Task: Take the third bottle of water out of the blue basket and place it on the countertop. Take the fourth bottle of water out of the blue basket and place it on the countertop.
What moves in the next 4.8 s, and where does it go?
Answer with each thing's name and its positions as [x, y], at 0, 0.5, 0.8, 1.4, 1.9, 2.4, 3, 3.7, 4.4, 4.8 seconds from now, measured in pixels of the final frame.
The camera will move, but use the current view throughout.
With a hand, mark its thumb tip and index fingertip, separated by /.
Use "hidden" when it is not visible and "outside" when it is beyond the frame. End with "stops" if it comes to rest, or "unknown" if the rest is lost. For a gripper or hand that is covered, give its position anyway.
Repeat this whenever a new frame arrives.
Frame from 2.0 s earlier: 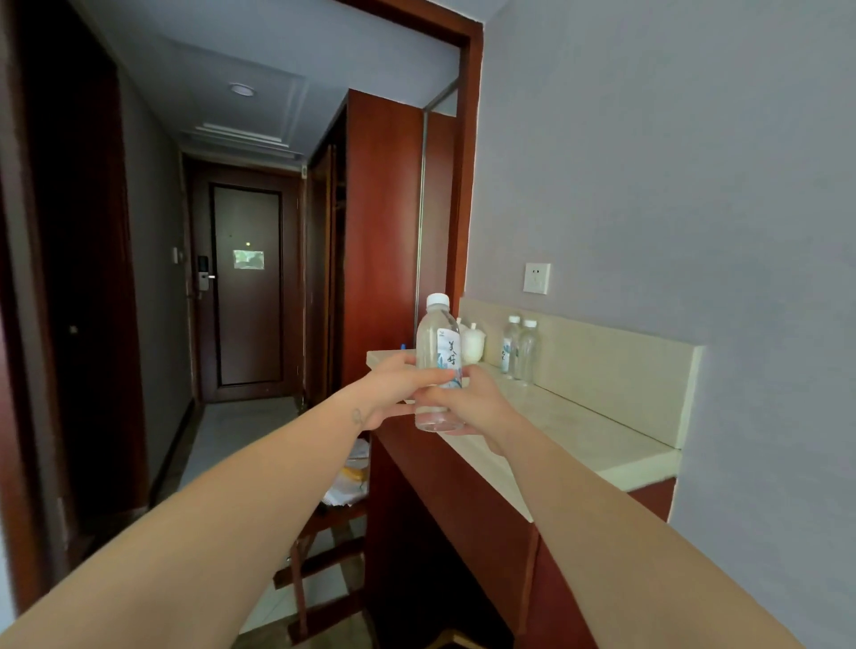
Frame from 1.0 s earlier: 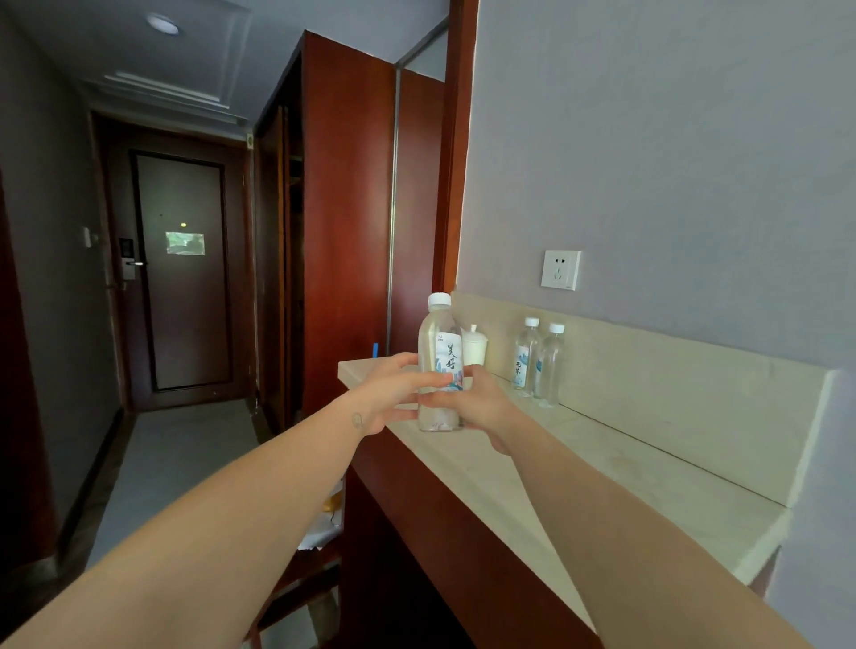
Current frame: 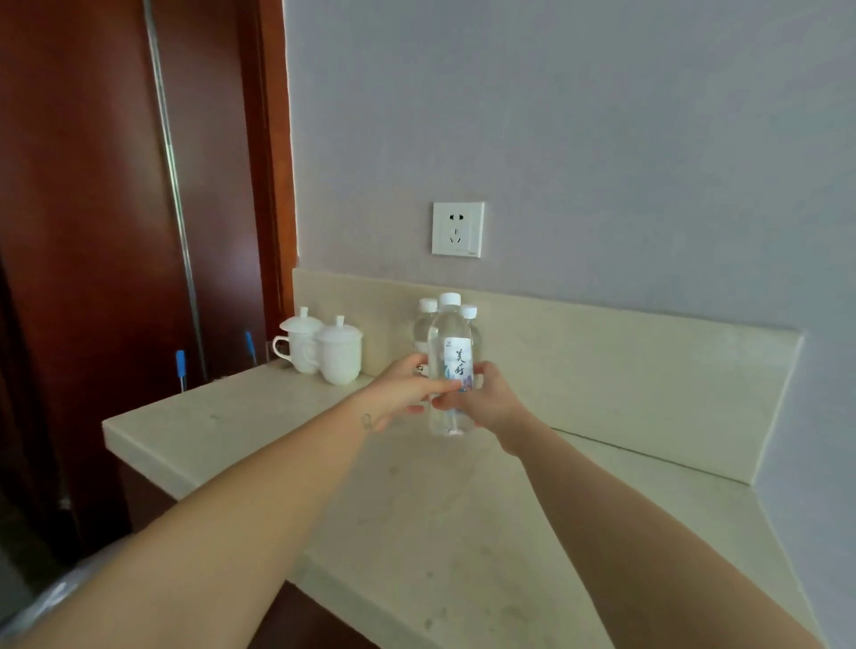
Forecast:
clear water bottle with white cap and blue-purple label: [451, 364] [517, 372] [501, 375] [493, 370] stops
left hand: [462, 382]/[447, 362] [515, 391]/[489, 400] [494, 391]/[474, 395] [481, 386]/[469, 398] [499, 389]/[491, 389] [729, 478]/[725, 413] unknown
right hand: [438, 404]/[453, 382] [480, 400]/[531, 381] [473, 402]/[520, 382] [470, 401]/[509, 376] [494, 410]/[545, 387] [729, 484]/[800, 469] unknown

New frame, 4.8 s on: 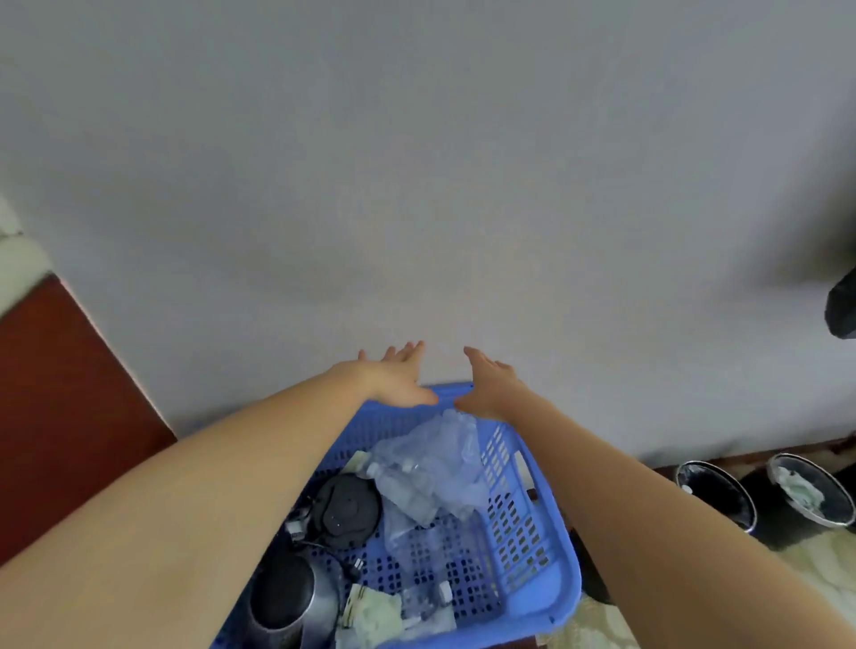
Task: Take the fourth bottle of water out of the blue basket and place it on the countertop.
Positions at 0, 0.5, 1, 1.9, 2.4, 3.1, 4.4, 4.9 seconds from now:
clear water bottle with white cap and teal label: [424, 599] [424, 599] [413, 588] [402, 544] [310, 416] outside outside outside
left hand: [437, 395]/[420, 339] [419, 496]/[398, 455] [412, 602]/[404, 583] [404, 566]/[391, 539] [329, 432]/[301, 413] outside outside outside
right hand: [457, 404]/[469, 346] [438, 501]/[435, 465] [429, 600]/[421, 578] [420, 552]/[412, 521] [340, 403]/[319, 368] outside outside outside

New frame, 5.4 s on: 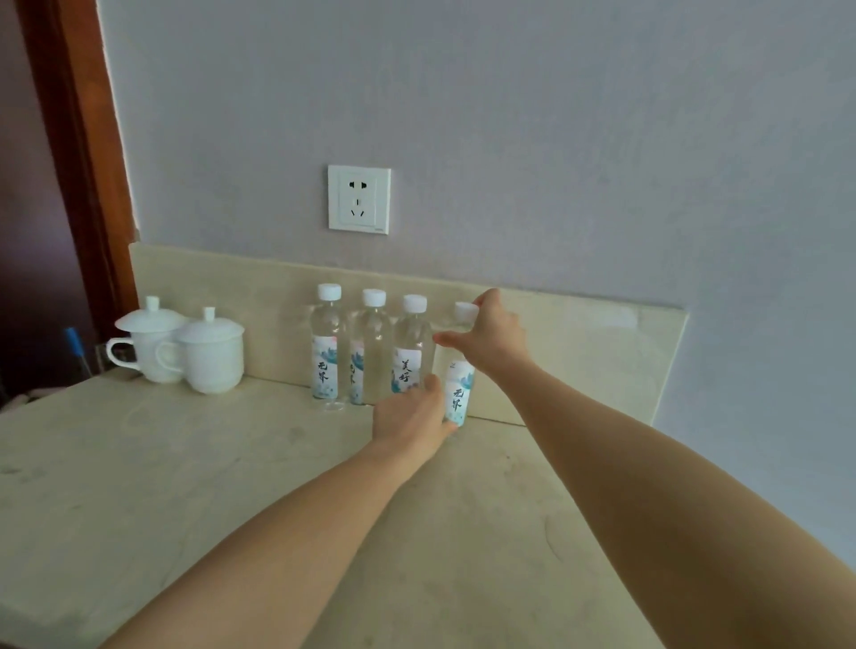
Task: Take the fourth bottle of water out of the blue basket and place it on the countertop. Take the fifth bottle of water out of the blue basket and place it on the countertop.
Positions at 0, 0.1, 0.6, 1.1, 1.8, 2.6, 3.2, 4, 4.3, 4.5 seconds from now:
left hand: [454, 415]/[426, 382] [445, 411]/[425, 380] [435, 401]/[433, 384] [533, 400]/[524, 379] outside outside outside outside outside outside
right hand: [433, 335]/[475, 312] [434, 331]/[476, 310] [448, 323]/[480, 305] [544, 361]/[567, 345] outside outside outside outside outside outside

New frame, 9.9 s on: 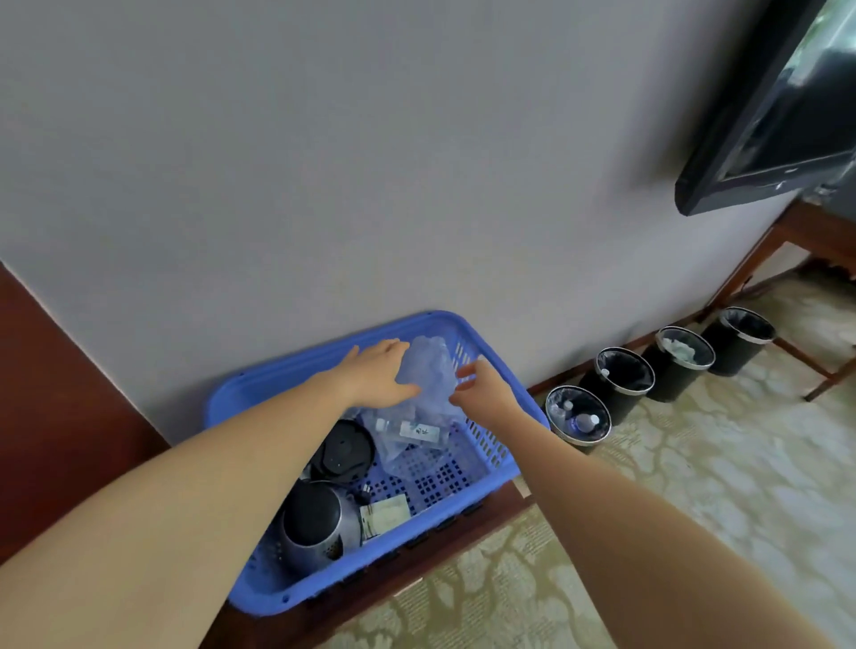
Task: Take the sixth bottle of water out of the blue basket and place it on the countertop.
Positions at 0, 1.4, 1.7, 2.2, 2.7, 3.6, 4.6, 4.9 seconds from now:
clear water bottle with white cap and teal label: [412, 431] [406, 433] [403, 429] [339, 398] [108, 305] hidden hidden hidden
left hand: [420, 385]/[407, 337] [403, 418]/[398, 432] [401, 417]/[397, 424] [337, 380]/[328, 397] [94, 266]/[58, 288] unknown
right hand: [453, 396]/[458, 376] [422, 441]/[427, 449] [417, 443]/[414, 443] [356, 416]/[355, 397] [128, 343]/[135, 306] unknown

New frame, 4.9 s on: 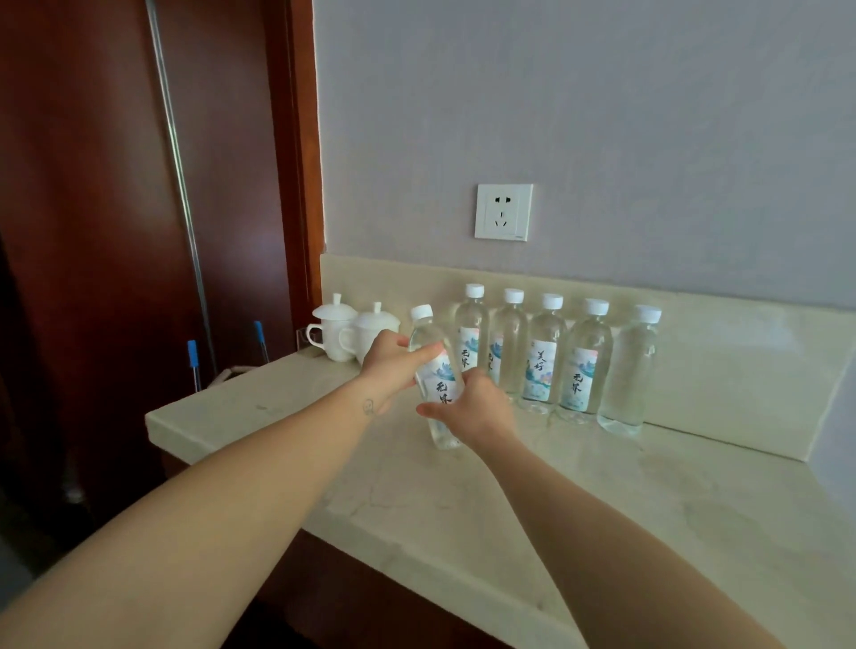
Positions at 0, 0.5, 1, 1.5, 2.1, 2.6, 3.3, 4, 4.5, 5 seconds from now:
clear water bottle with white cap and teal label: [437, 376] [443, 366] [429, 343] [429, 347] [429, 347] [429, 347] [429, 347] [430, 344] [438, 350] [475, 352]
clear water bottle with white cap and teal label: [471, 336] [471, 336] [471, 336] [471, 336] [460, 333] [453, 328] [445, 326] stops
left hand: [444, 342]/[421, 348] [445, 350]/[428, 326] [435, 358]/[419, 309] [481, 290]/[492, 270] [479, 300]/[486, 290] [481, 298]/[492, 288] [511, 307]/[519, 290] [442, 306]/[434, 297] [449, 314]/[447, 303] [484, 316]/[479, 308]
right hand: [417, 406]/[458, 388] [420, 397]/[461, 378] [447, 354]/[464, 330] [489, 293]/[515, 288] [498, 300]/[510, 290] [499, 301]/[511, 284] [540, 308]/[545, 293] [545, 306]/[567, 302] [582, 317]/[589, 301] [580, 319]/[587, 302]

